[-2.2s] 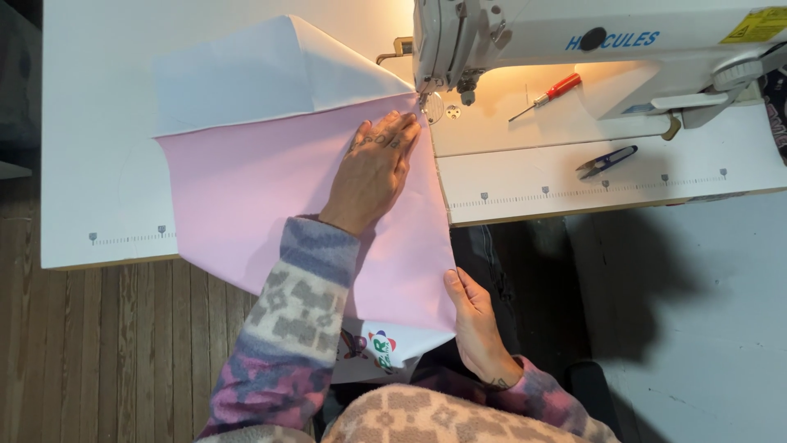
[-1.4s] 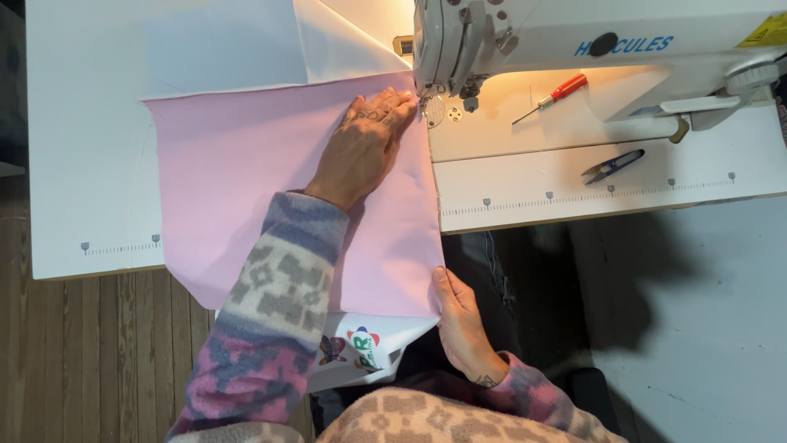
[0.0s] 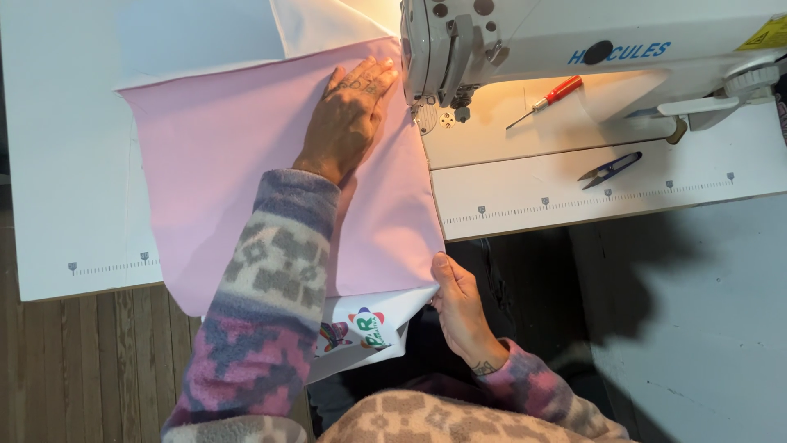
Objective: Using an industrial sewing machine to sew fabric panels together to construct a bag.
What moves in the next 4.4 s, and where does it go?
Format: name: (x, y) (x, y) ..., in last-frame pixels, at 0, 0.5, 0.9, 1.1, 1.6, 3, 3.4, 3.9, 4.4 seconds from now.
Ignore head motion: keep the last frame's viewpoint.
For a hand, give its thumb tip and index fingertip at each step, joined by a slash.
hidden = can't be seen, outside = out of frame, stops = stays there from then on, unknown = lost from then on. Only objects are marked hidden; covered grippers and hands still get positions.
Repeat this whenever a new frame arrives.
pink and white fabric bag panels: (285, 178) (289, 167) (274, 149) (275, 144) (279, 147) (279, 141) (275, 137) (278, 138) (271, 125)
left hand: (381, 97)/(395, 71) (373, 92)/(392, 63) (378, 74)/(391, 50) (401, 153)/(401, 117) (406, 195)/(409, 148) (400, 188)/(404, 148) (397, 187)/(400, 144) (396, 180)/(400, 136) (395, 157)/(395, 113)
right hand: (443, 259)/(421, 271) (449, 249)/(428, 266) (438, 243)/(417, 263) (422, 242)/(400, 265) (416, 239)/(394, 258) (415, 244)/(412, 214) (413, 245)/(411, 212) (415, 241)/(411, 210) (417, 228)/(413, 196)

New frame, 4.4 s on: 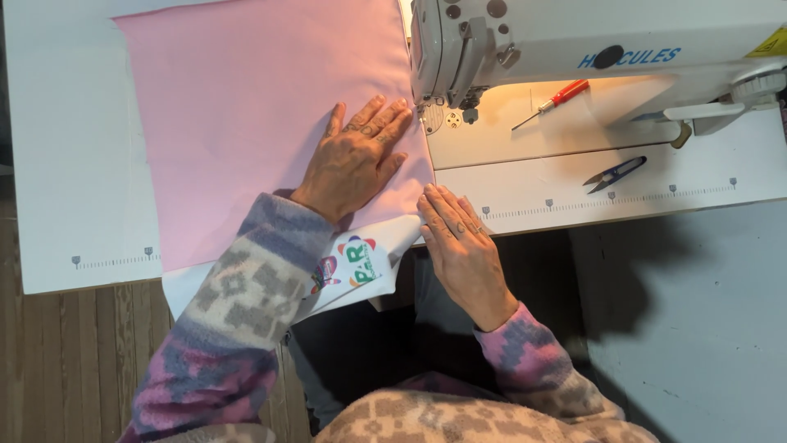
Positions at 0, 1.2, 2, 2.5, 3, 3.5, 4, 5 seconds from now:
pink and white fabric bag panels: (280, 121) (285, 79) (284, 99) (282, 96) (282, 81) (285, 73) (281, 59) (277, 50)
left hand: (404, 156)/(405, 111) (408, 117)/(410, 69) (423, 194)/(422, 158) (415, 197)/(418, 161) (413, 192)/(415, 152) (406, 191)/(412, 149) (400, 179)/(411, 139) (397, 155)/(410, 110)
right hand: (425, 228)/(422, 197) (421, 190)/(420, 157) (423, 198)/(417, 174) (424, 191)/(420, 170) (443, 201)/(440, 177) stops

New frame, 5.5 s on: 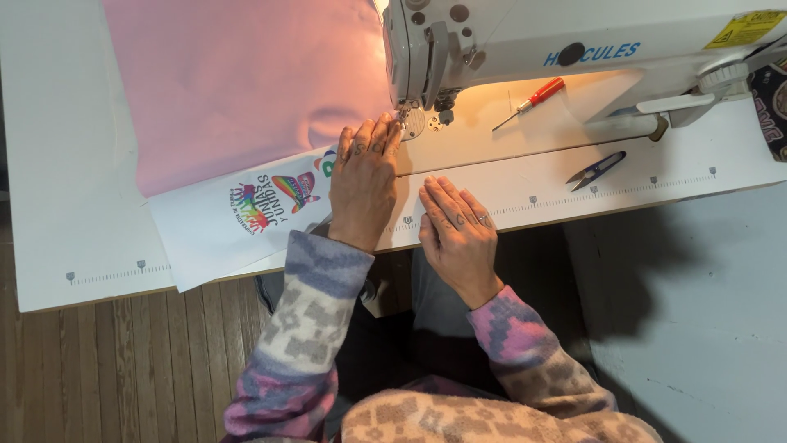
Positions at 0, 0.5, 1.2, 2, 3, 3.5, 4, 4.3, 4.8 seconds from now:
pink and white fabric bag panels: (255, 68) (254, 67) (252, 69) (244, 87) (236, 81) (233, 85) (233, 101) (235, 91) (234, 84)
white sewing machine reverse lever: (676, 103) (679, 106) (648, 122) (668, 109) (680, 110) (666, 107) (684, 113) stops
left hand: (381, 166)/(393, 121) (382, 166)/(393, 119) (382, 162)/(389, 116) (394, 167)/(392, 123) (392, 166)/(391, 125) (388, 177)/(384, 127) (396, 161)/(388, 131) (391, 160)/(386, 127) (392, 169)/(388, 130)
right hand: (428, 213)/(423, 188) (631, 141)/(668, 111) (641, 148)/(636, 130) (646, 150)/(661, 113) (641, 146)/(672, 103) (634, 148)/(670, 117) (588, 166)/(618, 138) (564, 170)/(590, 140) (544, 166)/(558, 140)

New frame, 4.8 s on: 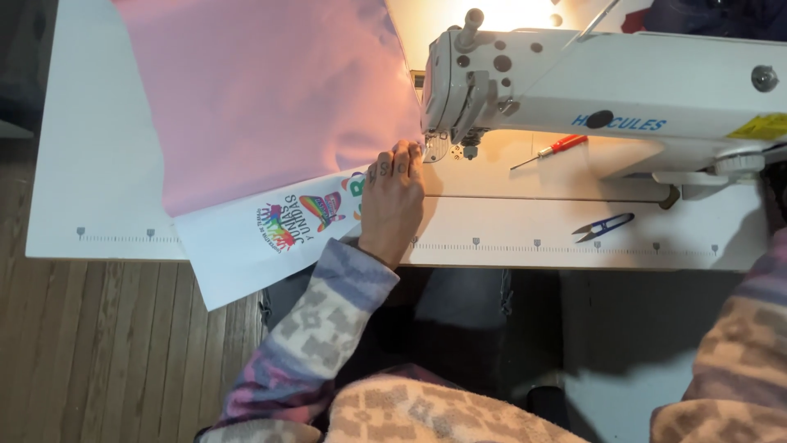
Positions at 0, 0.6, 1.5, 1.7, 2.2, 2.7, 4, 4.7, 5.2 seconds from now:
pink and white fabric bag panels: (273, 80) (276, 87) (186, 169) (123, 189) (107, 195) (93, 192) (182, 127) (173, 144) (163, 159)
left hand: (406, 180)/(408, 143) (405, 182)/(405, 144) (342, 258)/(337, 219) (289, 275)/(282, 241) (262, 259)/(251, 225) (260, 250)/(253, 213) (276, 184)/(268, 149) (266, 203)/(263, 168) (263, 220)/(257, 185)
right hand: (548, 198)/(564, 176) (524, 205)/(534, 183) (452, 216)/(453, 181) (399, 227)/(394, 192) (288, 235)/(290, 227) (300, 221)/(311, 227) (310, 187)/(309, 180) (315, 205)/(320, 193) (321, 188)/(323, 181)

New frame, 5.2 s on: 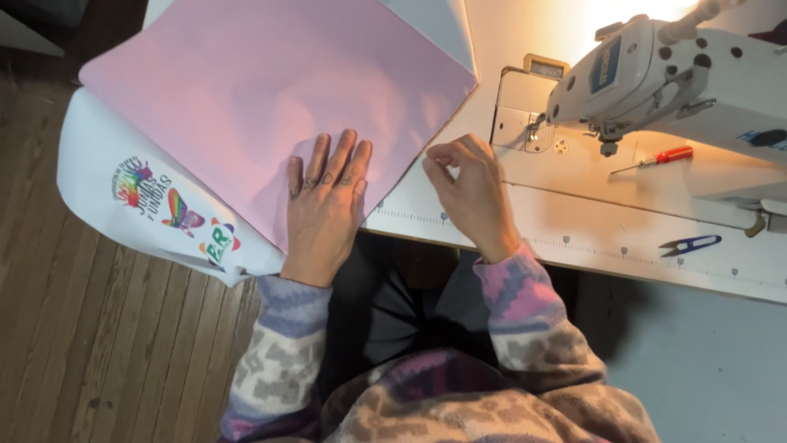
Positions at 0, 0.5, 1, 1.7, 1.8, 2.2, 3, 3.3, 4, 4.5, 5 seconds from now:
pink and white fabric bag panels: (283, 96) (281, 95) (281, 92) (281, 85) (283, 85) (283, 81) (288, 78) (292, 61) (316, 116) (299, 131) (297, 125)
dark blue thread snips: (691, 245) (691, 245) (691, 245) (691, 245) (691, 245) (691, 245) (691, 245) (691, 245) (653, 283) (407, 284) (356, 257)
left hand: (364, 181)/(366, 144) (361, 182)/(362, 144) (361, 183)/(362, 144) (361, 180)/(362, 140) (362, 180)/(362, 141) (363, 181)/(363, 140) (354, 171)/(361, 135) (332, 167)/(350, 136) (303, 238)/(317, 206) (174, 219)/(168, 209) (225, 196)/(240, 211)
right hand: (432, 161)/(434, 154) (426, 152)/(432, 155) (432, 155)/(437, 147) (440, 134)/(445, 137) (433, 132)/(440, 135) (474, 109)/(473, 114) (496, 153)/(498, 160) (691, 243)/(693, 228) (630, 287)/(641, 282) (418, 270)/(394, 291) (354, 260)/(355, 259)

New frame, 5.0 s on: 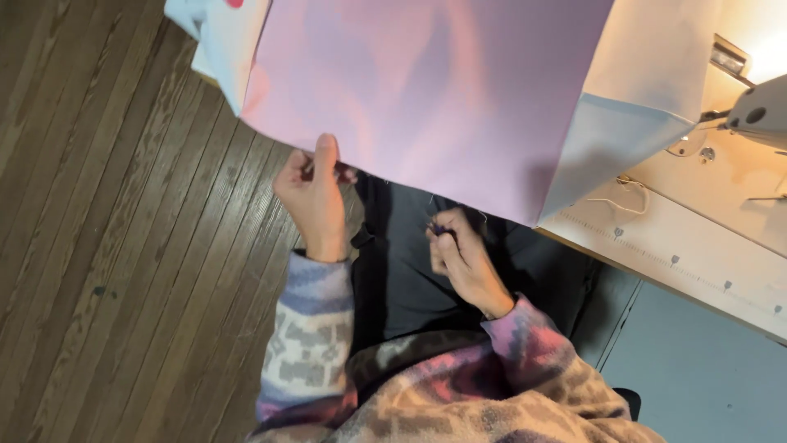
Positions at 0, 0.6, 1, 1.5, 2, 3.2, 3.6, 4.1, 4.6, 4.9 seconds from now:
dark blue thread snips: (439, 229) (439, 212) (443, 208) (416, 211) (396, 196) (393, 186) (382, 183) (374, 190) stops
left hand: (323, 135)/(332, 154) (309, 132)/(323, 154) (313, 133)/(326, 150) (309, 134)/(323, 147) (309, 135)/(327, 142) (337, 145)/(347, 153) (354, 150)/(354, 170) stops
right hand: (440, 232)/(436, 230) (454, 201)/(447, 236) (452, 192)/(449, 229) (423, 199)/(422, 232) (406, 186)/(406, 217) (401, 188)/(400, 216) (398, 185)/(395, 210) (390, 189)/(389, 216) (391, 188)/(388, 217) (388, 186)/(382, 218)

